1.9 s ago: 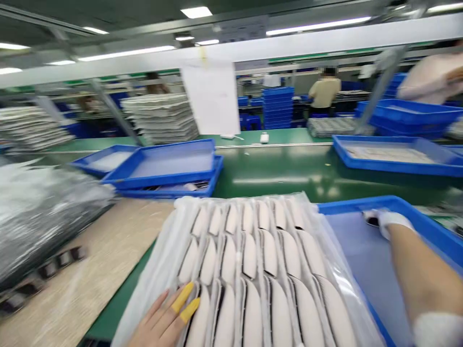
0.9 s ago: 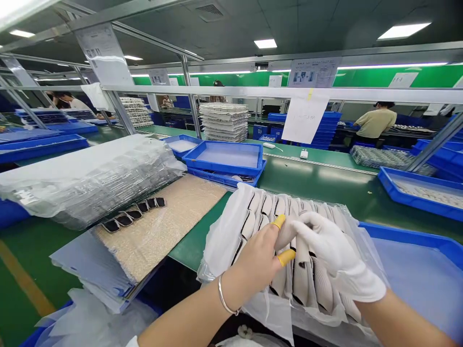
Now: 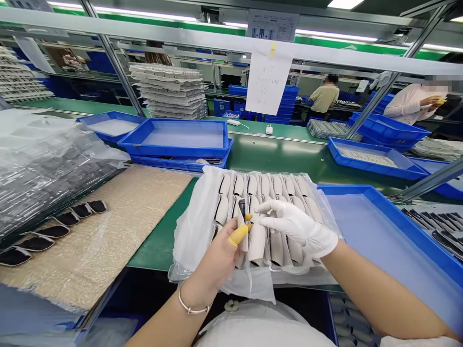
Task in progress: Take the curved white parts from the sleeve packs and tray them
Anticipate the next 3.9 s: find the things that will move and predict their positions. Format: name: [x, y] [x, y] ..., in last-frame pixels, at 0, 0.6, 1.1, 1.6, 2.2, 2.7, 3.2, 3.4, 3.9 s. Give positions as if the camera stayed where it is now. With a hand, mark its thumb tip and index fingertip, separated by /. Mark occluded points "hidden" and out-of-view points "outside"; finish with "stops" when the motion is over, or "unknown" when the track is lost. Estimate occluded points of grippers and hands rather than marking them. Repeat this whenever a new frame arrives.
curved white part with black inside: [245, 224] [260, 237] [260, 239] [258, 236] [258, 234] [256, 232] [261, 237] [262, 237] [265, 238]
left hand: [249, 222]/[255, 215] [255, 228]/[266, 239] [260, 231]/[265, 237] [263, 229]/[263, 240] [254, 218]/[265, 228] [247, 222]/[266, 239] [255, 229]/[268, 238] [257, 230]/[267, 233] [264, 233]/[268, 233]
right hand: [260, 219]/[255, 212] [267, 217]/[267, 222] [267, 218]/[266, 222] [263, 222]/[261, 214] [255, 253]/[248, 218] [258, 272]/[255, 214] [266, 212]/[264, 198] [274, 201]/[271, 198] [270, 206]/[273, 217]

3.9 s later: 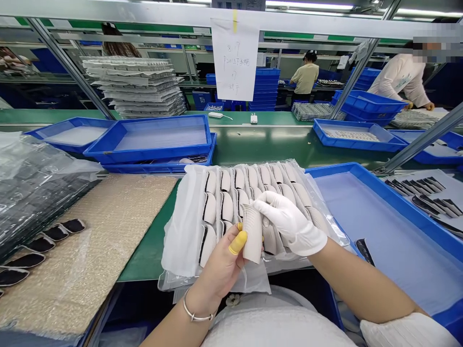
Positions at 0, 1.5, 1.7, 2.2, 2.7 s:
left hand: [248, 229]/[256, 227] [257, 232]/[249, 223] [257, 234]/[247, 220] [242, 227]/[259, 236] [242, 224]/[247, 226]
right hand: [253, 200]/[258, 211] [250, 208]/[261, 219] [254, 201]/[260, 213] [259, 203]/[253, 208] [242, 226]/[247, 190]

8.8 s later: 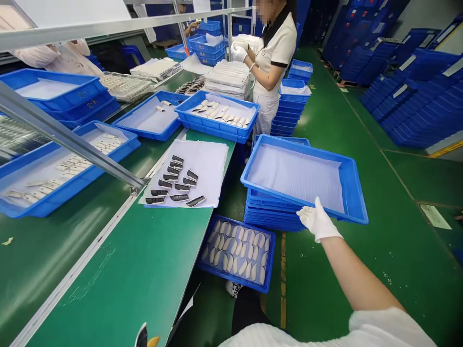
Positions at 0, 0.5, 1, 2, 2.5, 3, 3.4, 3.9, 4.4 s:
curved white part with black inside: hidden hidden outside [253, 337] [235, 340] [240, 346] outside outside [240, 328]
shallow blue tray with white liner: [302, 178] [305, 176] [302, 191] hidden hidden hidden hidden hidden hidden
right hand: [321, 198]/[308, 206] [316, 195]/[312, 197] [294, 241]/[291, 249] [251, 325]/[250, 328] [234, 329]/[234, 335] [237, 335]/[238, 338] [241, 343]/[241, 344] [238, 342]/[239, 346] [237, 315]/[238, 324]

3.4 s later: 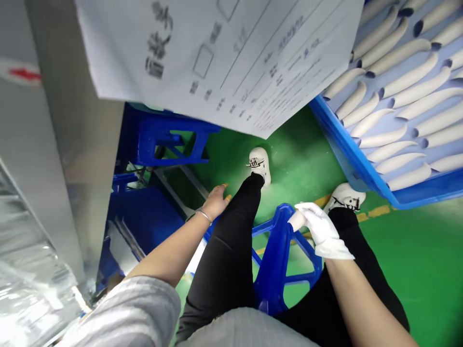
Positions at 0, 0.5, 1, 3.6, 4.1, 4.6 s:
curved white part with black inside: [297, 221] [295, 219] [310, 198] hidden hidden hidden
blue plastic stool: [279, 265] [279, 265] [279, 265] [251, 290] [257, 318] [255, 300]
left hand: [229, 196]/[227, 185] [248, 176]/[248, 165] unknown
right hand: [300, 210]/[297, 208] [299, 207]/[294, 209] [315, 183]/[307, 190] unknown

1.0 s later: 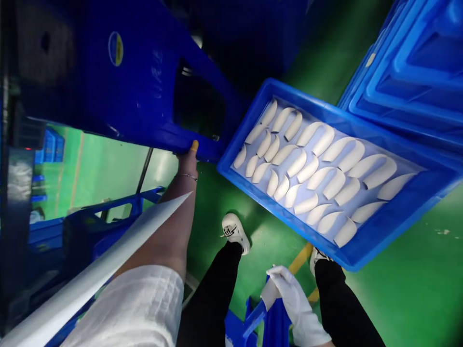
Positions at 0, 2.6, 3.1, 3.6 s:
blue plastic stool: [264, 326] outside outside outside

